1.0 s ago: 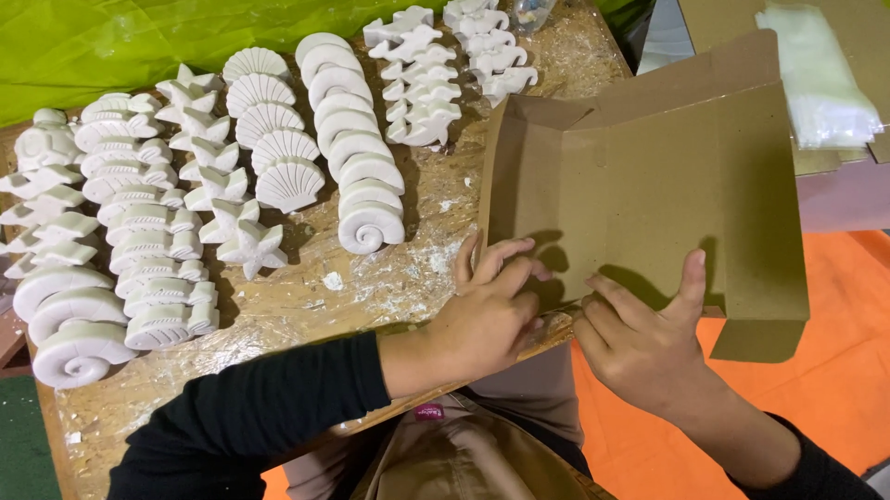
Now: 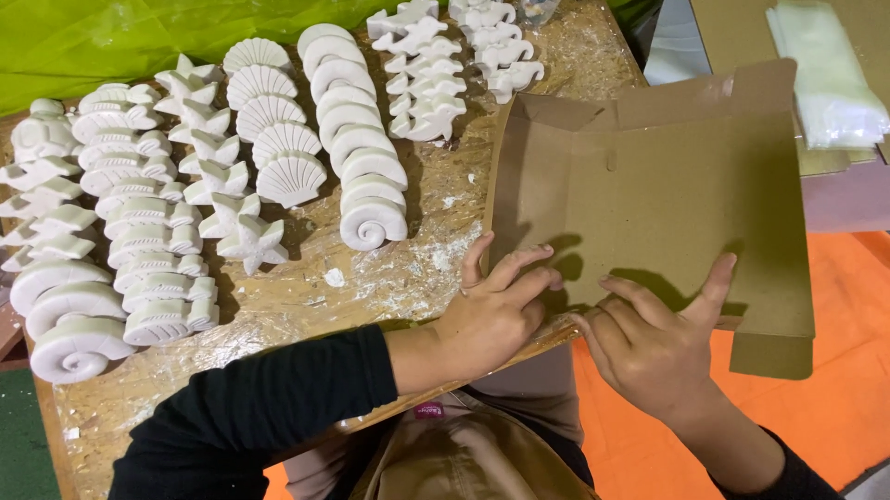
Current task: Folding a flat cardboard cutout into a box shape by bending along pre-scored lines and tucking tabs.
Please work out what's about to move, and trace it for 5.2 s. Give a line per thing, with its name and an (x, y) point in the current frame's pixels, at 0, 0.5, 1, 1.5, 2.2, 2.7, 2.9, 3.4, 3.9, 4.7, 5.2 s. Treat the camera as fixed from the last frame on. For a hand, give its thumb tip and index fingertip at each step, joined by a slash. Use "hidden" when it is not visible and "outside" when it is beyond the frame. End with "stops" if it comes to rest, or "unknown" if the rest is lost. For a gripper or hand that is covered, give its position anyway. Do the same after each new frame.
left hand: (538, 296)/(531, 317) (543, 306)/(532, 312) (535, 314)/(520, 319) (545, 320)/(524, 324) (542, 313)/(546, 304) (563, 326)/(554, 305) (568, 322)/(550, 304) (556, 309)/(539, 322) (548, 297)/(537, 306) (541, 302)/(531, 311) (545, 306)/(533, 310)
right hand: (573, 304)/(605, 333) (570, 316)/(582, 343) (601, 303)/(600, 341) (611, 297)/(602, 319) (582, 300)/(577, 334) (593, 285)/(587, 322) (591, 284)/(586, 327) (613, 309)/(592, 304) (594, 291)/(604, 327) (570, 303)/(592, 314) (568, 294)/(594, 319)

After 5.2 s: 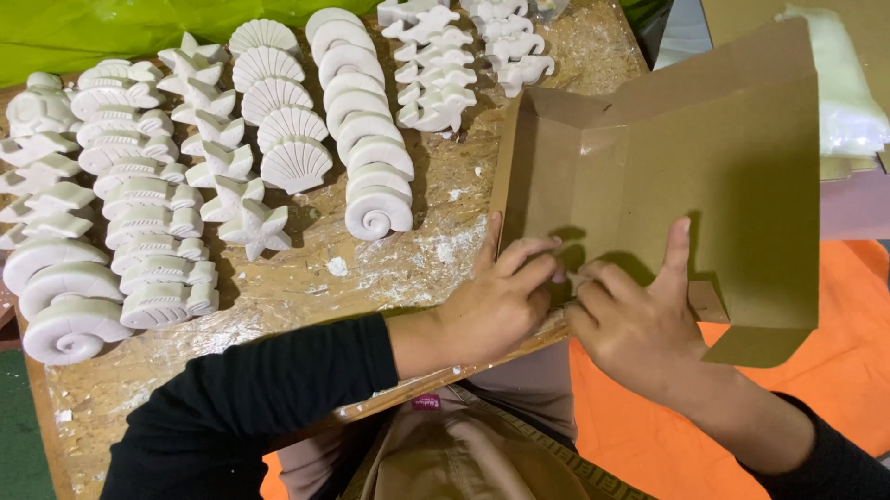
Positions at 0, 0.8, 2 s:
brown cardboard box cutout: (659, 196) (652, 188) (618, 182)
right hand: (574, 290)/(599, 315) (574, 285)/(578, 316) (546, 410)/(535, 404)

